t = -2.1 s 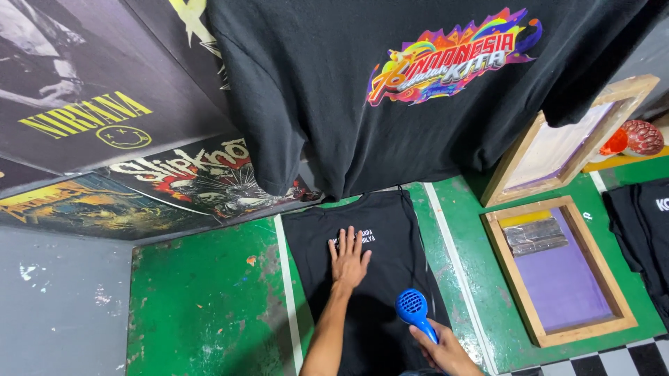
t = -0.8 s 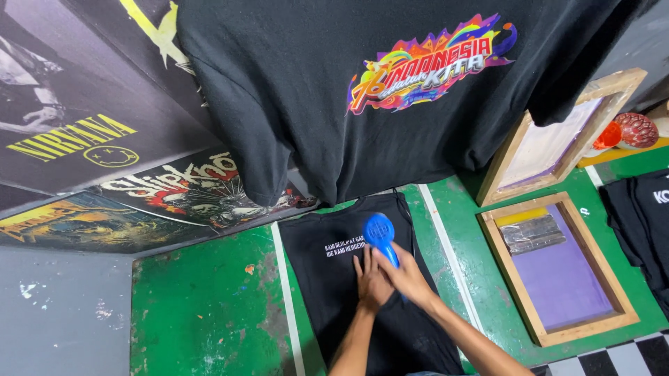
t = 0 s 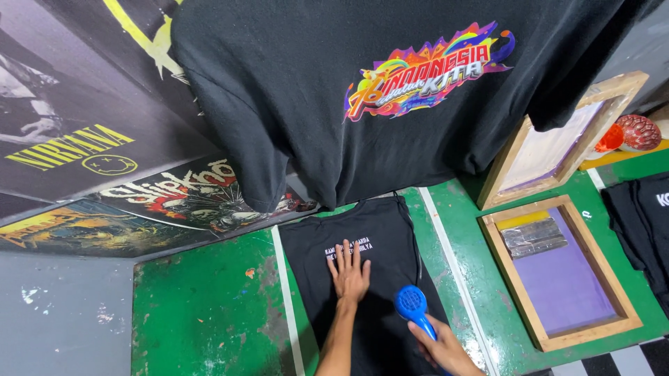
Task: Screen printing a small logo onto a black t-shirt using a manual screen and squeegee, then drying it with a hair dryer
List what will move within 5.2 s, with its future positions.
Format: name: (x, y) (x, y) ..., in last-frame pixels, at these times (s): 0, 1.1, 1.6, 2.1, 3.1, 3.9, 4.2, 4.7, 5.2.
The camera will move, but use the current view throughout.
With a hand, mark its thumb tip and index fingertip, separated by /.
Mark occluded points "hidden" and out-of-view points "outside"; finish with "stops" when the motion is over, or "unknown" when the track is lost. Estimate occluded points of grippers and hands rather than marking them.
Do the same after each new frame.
blue hair dryer: (413, 307) (395, 289) (381, 248) (388, 286) (393, 296) (404, 321) (383, 290) (368, 283) (384, 294)
left hand: (369, 262)/(356, 242) (370, 266)/(354, 246) (388, 290)/(375, 263) (369, 268)/(353, 250) (361, 269)/(346, 250) (342, 268)/(330, 249) (365, 277)/(354, 258) (361, 279)/(349, 258) (352, 276)/(337, 257)
right hand: (408, 325)/(411, 330) (391, 307)/(393, 312) (374, 267)/(375, 275) (385, 304)/(386, 308) (387, 314)/(387, 318) (400, 340)/(399, 338) (377, 309)/(377, 309) (364, 302)/(359, 297) (379, 312)/(377, 313)

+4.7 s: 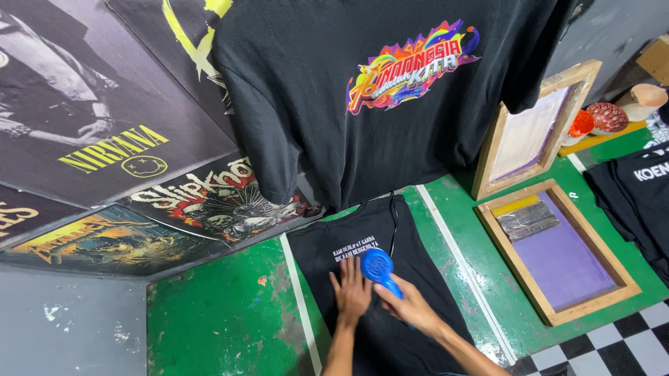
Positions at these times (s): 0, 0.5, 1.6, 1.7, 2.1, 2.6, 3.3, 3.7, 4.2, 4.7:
blue hair dryer: (378, 269) (394, 281) (349, 257) (334, 247) (382, 285) (354, 258) (424, 306) (368, 266) (365, 260) (422, 290)
left hand: (370, 276)/(357, 257) (361, 275)/(346, 259) (372, 285)/(359, 267) (372, 285)/(360, 266) (359, 275)/(345, 256) (365, 280)/(348, 259) (344, 272)/(330, 255) (382, 282)/(378, 271) (379, 287)/(373, 269) (362, 269)/(345, 253)
right hand: (376, 287)/(372, 284) (391, 297)/(389, 299) (347, 278)/(346, 280) (331, 267)/(336, 274) (378, 302)/(376, 303) (352, 276)/(348, 276) (422, 321)/(419, 321) (366, 284)/(362, 282) (364, 280)/(358, 277) (419, 306)/(424, 314)

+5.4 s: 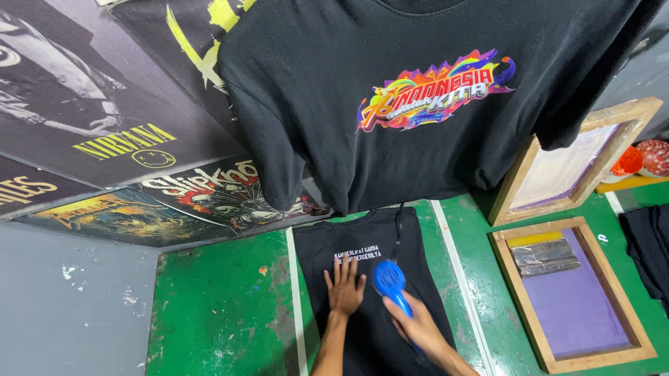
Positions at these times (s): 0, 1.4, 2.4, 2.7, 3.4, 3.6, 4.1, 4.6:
blue hair dryer: (390, 283) (431, 314) (402, 294) (393, 282) (402, 297) (413, 316) (365, 240) (419, 317)
left hand: (365, 277)/(356, 257) (356, 266)/(349, 249) (369, 273)/(364, 254) (386, 279)/(376, 255) (371, 274)/(365, 254) (367, 269)/(359, 249) (402, 296)/(395, 270) (366, 264)/(360, 245)
right hand: (384, 301)/(387, 308) (425, 330)/(428, 337) (398, 311)/(396, 312) (388, 297)/(389, 304) (398, 314)/(394, 312) (410, 334)/(408, 333) (366, 262)/(368, 269) (416, 335)/(413, 333)

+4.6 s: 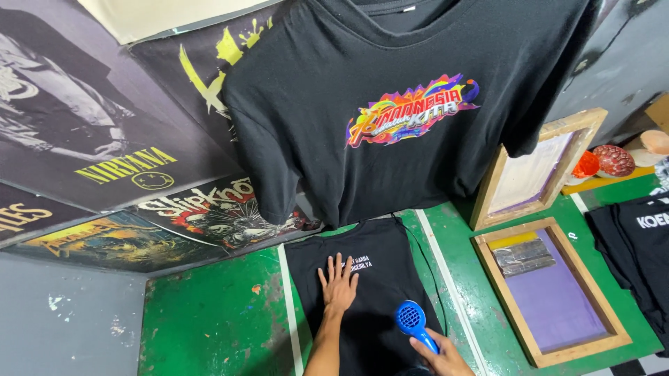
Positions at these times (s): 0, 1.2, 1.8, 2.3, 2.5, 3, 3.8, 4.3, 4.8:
blue hair dryer: (412, 322) (415, 314) (364, 264) (406, 306) (378, 260) (384, 259) (365, 226) (412, 314) (369, 253)
left hand: (357, 275)/(350, 257) (361, 280)/(352, 260) (382, 297)/(374, 283) (370, 279)/(358, 260) (386, 293)/(379, 274) (383, 287)/(378, 272) (403, 296)/(397, 280) (369, 279)/(360, 259) (389, 290)/(386, 269)
right hand: (411, 339)/(407, 338) (412, 331)/(412, 334) (361, 282)/(360, 283) (402, 322)/(400, 323) (376, 279)/(369, 275) (382, 277)/(375, 278) (360, 241)/(363, 248) (409, 332)/(407, 331) (372, 283)/(370, 284)

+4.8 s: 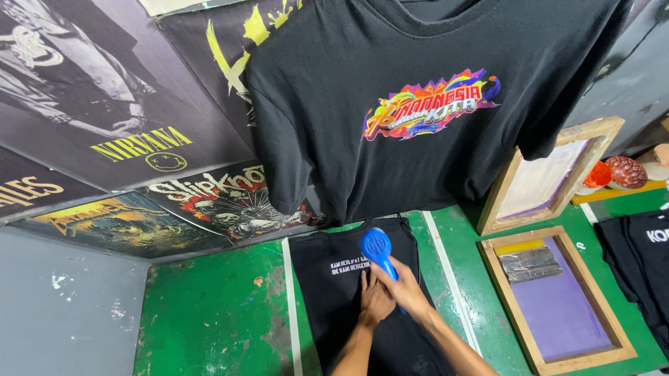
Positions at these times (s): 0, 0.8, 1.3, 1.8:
blue hair dryer: (377, 250) (398, 303) (369, 239) (405, 320)
left hand: (393, 290)/(391, 269) (369, 283)/(360, 263) (389, 290)/(383, 267) (360, 281)/(350, 261)
right hand: (379, 279)/(376, 280) (393, 318)/(394, 323) (363, 255)/(368, 266) (400, 337)/(404, 345)

